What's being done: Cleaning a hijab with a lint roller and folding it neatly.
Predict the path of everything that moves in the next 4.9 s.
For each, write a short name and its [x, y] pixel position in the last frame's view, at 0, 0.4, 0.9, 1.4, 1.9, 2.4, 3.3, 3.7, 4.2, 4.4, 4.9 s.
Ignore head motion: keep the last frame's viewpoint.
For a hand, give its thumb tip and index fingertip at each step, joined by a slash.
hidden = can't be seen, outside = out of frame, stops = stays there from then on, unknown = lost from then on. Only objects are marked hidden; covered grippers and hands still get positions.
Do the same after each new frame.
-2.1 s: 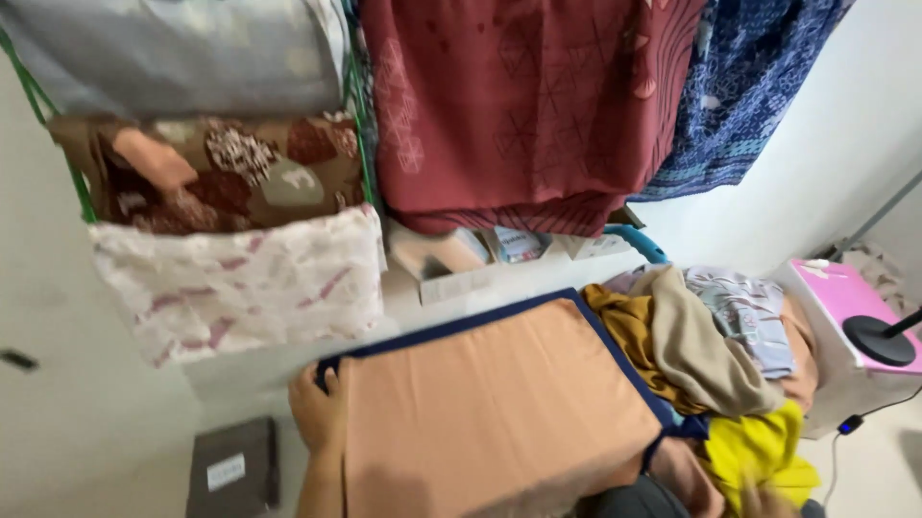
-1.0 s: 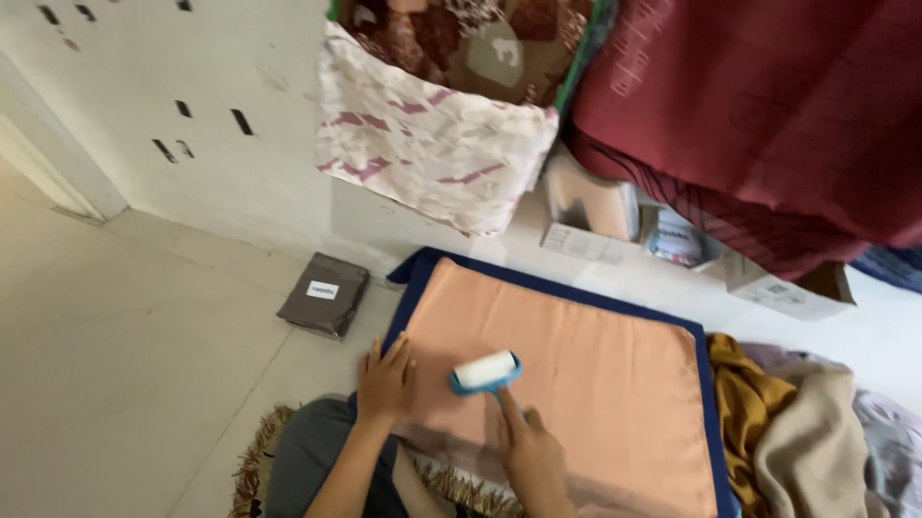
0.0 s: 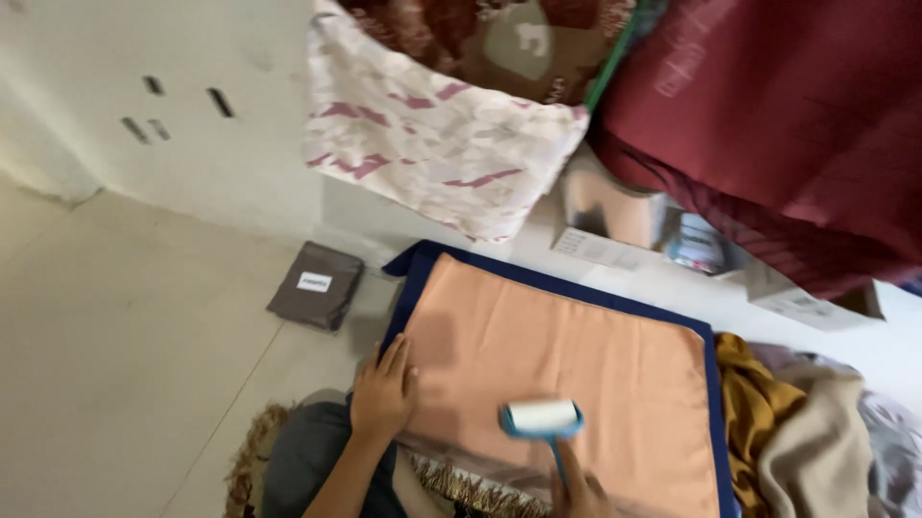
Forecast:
blue lint roller: [545, 426] [518, 281] [557, 472] [559, 301] [579, 486] [613, 327] [623, 367] [622, 401] [665, 423] [659, 341] [675, 506]
left hand: [413, 371]/[405, 340] [412, 369]/[405, 338] [415, 370]/[410, 337] [415, 374]/[408, 344] [445, 382]/[438, 344] [435, 387]/[433, 350] [457, 398]/[446, 367] [461, 406]/[454, 361] [459, 395]/[447, 373] [459, 387]/[448, 346] [461, 391]/[454, 350]
right hand: [550, 459]/[555, 425] [519, 316]/[527, 292] outside/[582, 494] [562, 338]/[574, 314] outside/[612, 510] [631, 380]/[643, 343] [642, 418]/[651, 384] [638, 459]/[650, 417] [686, 478]/[696, 436] [675, 388]/[677, 357] outside

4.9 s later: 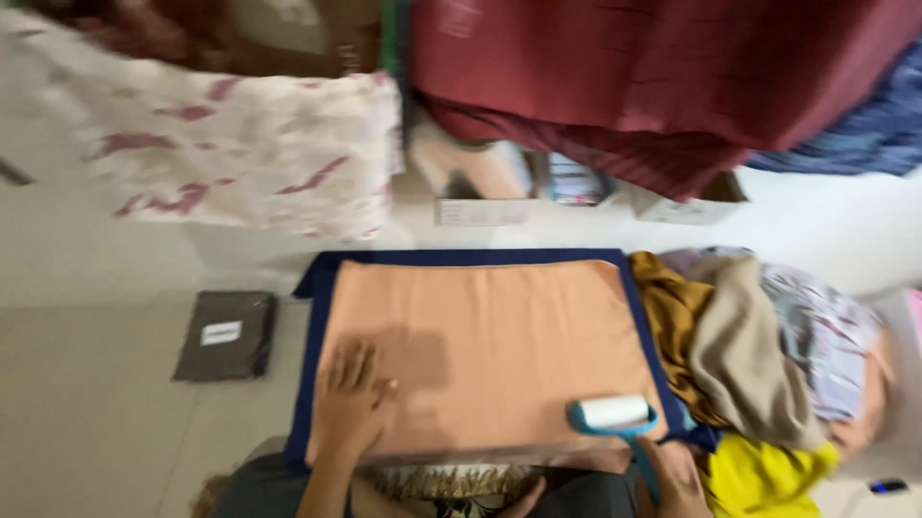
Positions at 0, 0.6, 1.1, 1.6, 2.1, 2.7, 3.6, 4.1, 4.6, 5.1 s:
blue lint roller: [617, 422] [589, 279] [643, 445] [600, 276] [583, 445] [545, 294] [490, 282] [539, 402] [460, 308] [489, 359]
right hand: [644, 486]/[643, 439] [604, 317]/[607, 287] [674, 508]/[672, 452] [615, 313]/[618, 282] [596, 453]/[603, 417] [556, 327]/[562, 299] [497, 315]/[502, 289] [568, 449]/[567, 411] [474, 343]/[474, 313] [513, 404]/[511, 370]

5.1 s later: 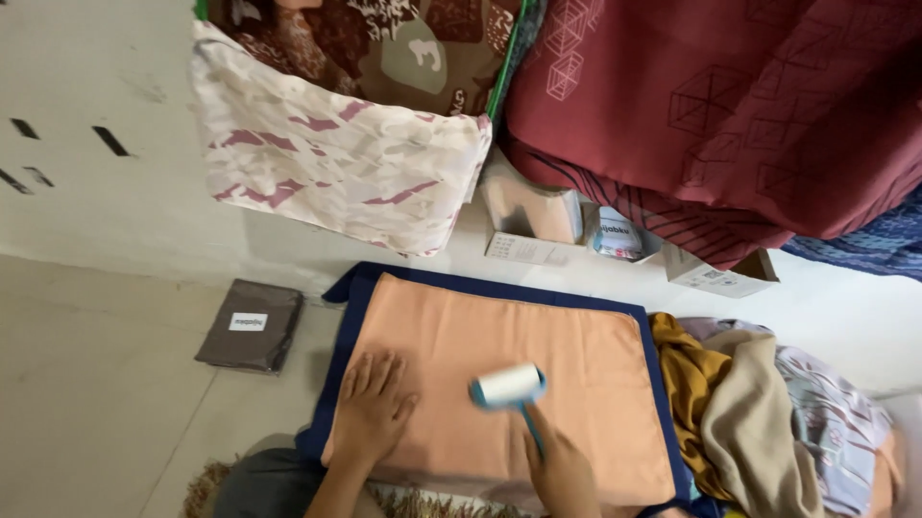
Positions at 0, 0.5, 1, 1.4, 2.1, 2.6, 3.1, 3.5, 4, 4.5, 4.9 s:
blue lint roller: [510, 391] [484, 366] [472, 353] [529, 444] [422, 318] [503, 401] [443, 376] [673, 424] [425, 438] [529, 422] [664, 445]
left hand: [412, 398]/[398, 359] [414, 396]/[399, 357] [410, 397]/[398, 358] [406, 398]/[394, 359] [363, 411]/[350, 374] [364, 410]/[353, 376] [363, 413]/[353, 378] [364, 414]/[353, 380] [378, 402]/[377, 371] [383, 395]/[378, 363] [387, 392]/[382, 360]
right hand: [529, 440]/[530, 405] [505, 404]/[504, 369] [491, 394]/[490, 360] [566, 488]/[552, 451] [440, 356]/[438, 326] [540, 425]/[520, 396] [489, 370]/[466, 367] [732, 449]/[693, 419] [454, 430]/[467, 422] [564, 408]/[575, 419] [706, 432]/[723, 460]

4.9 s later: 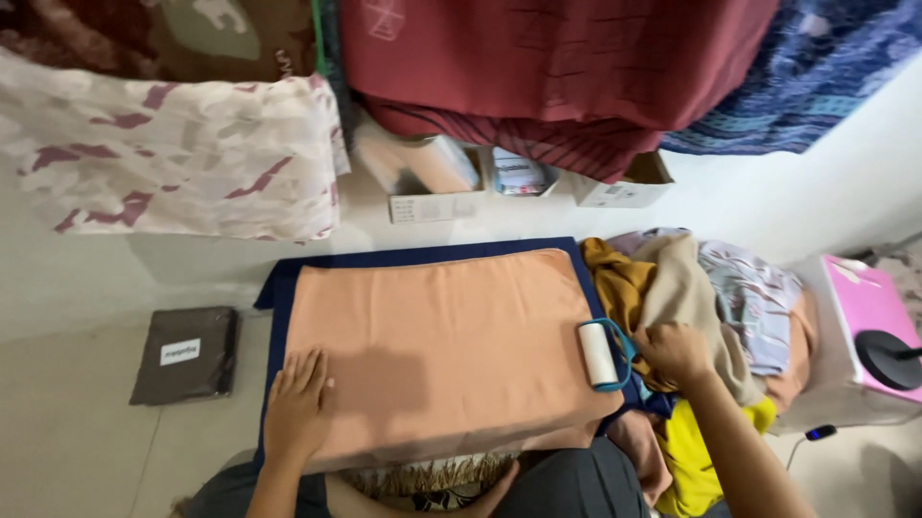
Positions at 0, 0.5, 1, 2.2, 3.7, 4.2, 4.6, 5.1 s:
blue lint roller: [606, 353] [367, 428] [526, 379] [555, 270] [620, 393] [665, 215] [602, 207] [650, 195]
right hand: [638, 330]/[658, 351] [399, 387]/[416, 397] [554, 356]/[578, 370] [554, 288]/[560, 292] [623, 431]/[633, 407] [668, 258]/[682, 240] [618, 238]/[613, 205] [552, 268]/[569, 238]

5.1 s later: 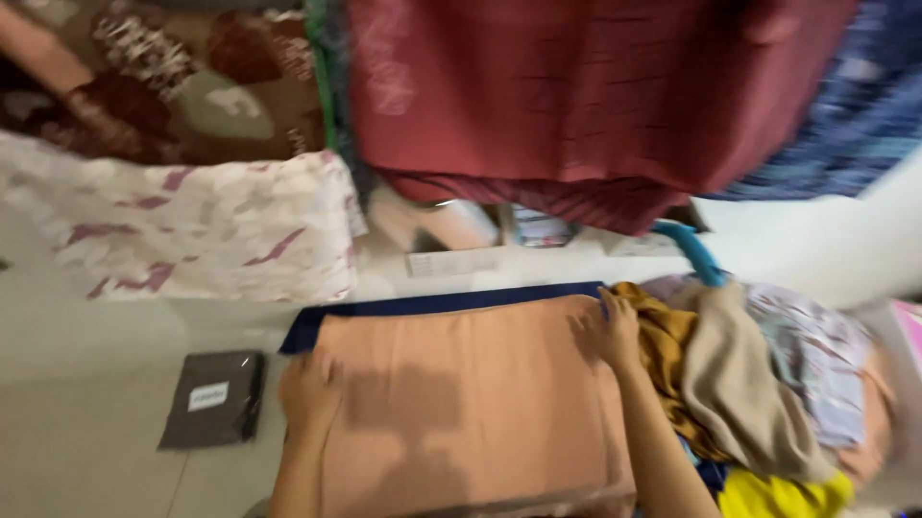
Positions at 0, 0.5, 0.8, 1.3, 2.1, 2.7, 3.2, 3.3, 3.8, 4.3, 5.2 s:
peach hijab: [468, 406] [472, 405] [475, 407] [482, 432] [485, 498] [485, 491] [491, 486] [491, 499] [495, 459] [477, 400] [482, 414]
left hand: [339, 369]/[324, 357] [340, 344]/[324, 341] [336, 341]/[323, 342] [308, 372]/[301, 362] outside [320, 441]/[318, 427] [314, 438]/[308, 433] [301, 451]/[298, 445] [264, 339]/[255, 340] [331, 331]/[327, 329] [371, 368]/[352, 334]
right hand: [584, 318]/[601, 287] [584, 321]/[593, 315] [585, 314]/[592, 310] [635, 332]/[639, 329] [675, 503]/[660, 497] [624, 404]/[624, 390] [650, 403]/[649, 398] [672, 419]/[671, 413] [697, 321]/[702, 308] [606, 307]/[610, 308] [549, 339]/[562, 313]

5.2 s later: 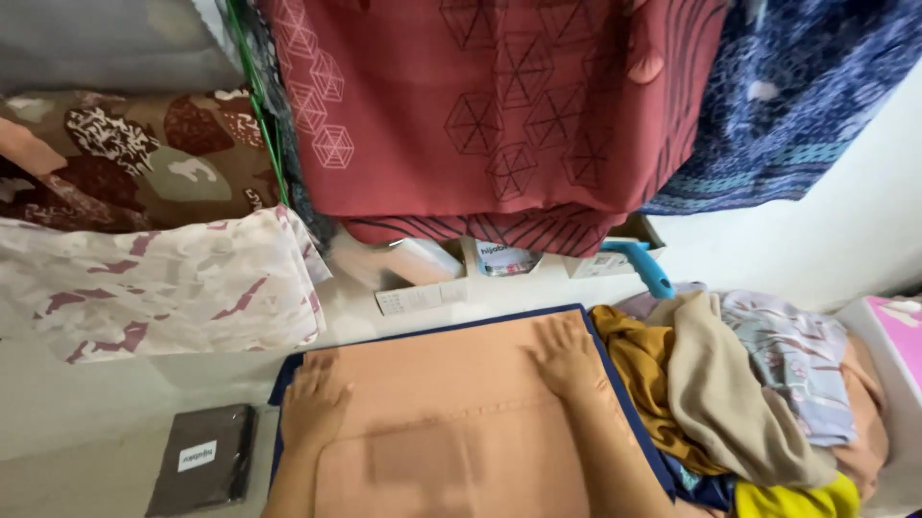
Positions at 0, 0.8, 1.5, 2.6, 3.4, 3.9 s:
blue lint roller: [637, 259] [625, 243] [412, 391] [594, 346] [441, 348] [601, 330]
left hand: [352, 391]/[331, 358] [348, 381]/[327, 351] [339, 377]/[331, 360] stops
right hand: [523, 348]/[535, 322] [629, 254]/[634, 230] [438, 372]/[458, 383] [618, 310]/[635, 322] [470, 321]/[478, 329] [625, 302]/[638, 312]

